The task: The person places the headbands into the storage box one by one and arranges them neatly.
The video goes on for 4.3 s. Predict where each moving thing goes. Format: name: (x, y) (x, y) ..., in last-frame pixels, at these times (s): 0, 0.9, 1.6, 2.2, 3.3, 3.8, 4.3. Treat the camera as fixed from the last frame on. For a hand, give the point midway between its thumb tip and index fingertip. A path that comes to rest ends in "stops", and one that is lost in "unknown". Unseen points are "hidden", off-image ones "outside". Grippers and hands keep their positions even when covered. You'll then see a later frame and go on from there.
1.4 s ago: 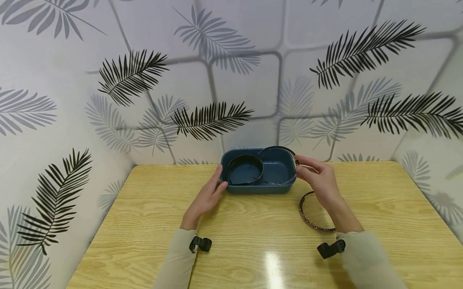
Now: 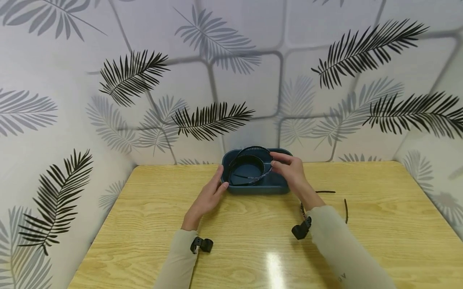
right hand: (270, 156) (263, 158) (262, 159) (261, 160) (268, 155) (277, 161) (290, 172)

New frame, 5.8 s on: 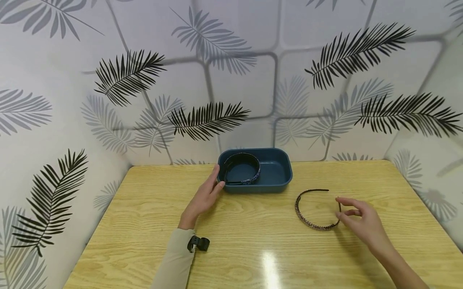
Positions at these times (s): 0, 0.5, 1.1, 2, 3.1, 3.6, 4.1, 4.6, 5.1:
black headband with pink beads: (318, 210) (318, 210) (318, 209) (319, 204) (312, 192) (299, 184) (289, 176) (278, 173) (268, 168)
right hand: (328, 201) (329, 207) (329, 207) (330, 199) (324, 186) (311, 179) (301, 173) (292, 169) (283, 165)

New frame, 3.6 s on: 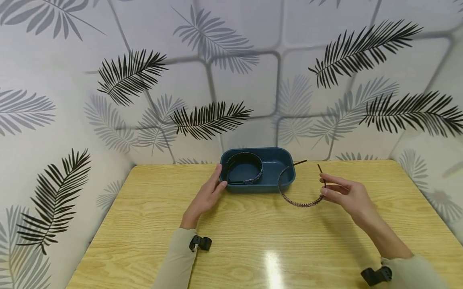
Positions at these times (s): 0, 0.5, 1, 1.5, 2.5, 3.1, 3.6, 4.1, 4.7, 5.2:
black headband with pink beads: (302, 184) (291, 176) (280, 173) (271, 168) (250, 158) (247, 160) (247, 161) (244, 165) stops
right hand: (314, 179) (304, 173) (295, 169) (285, 165) (265, 157) (260, 157) (259, 159) (257, 161) stops

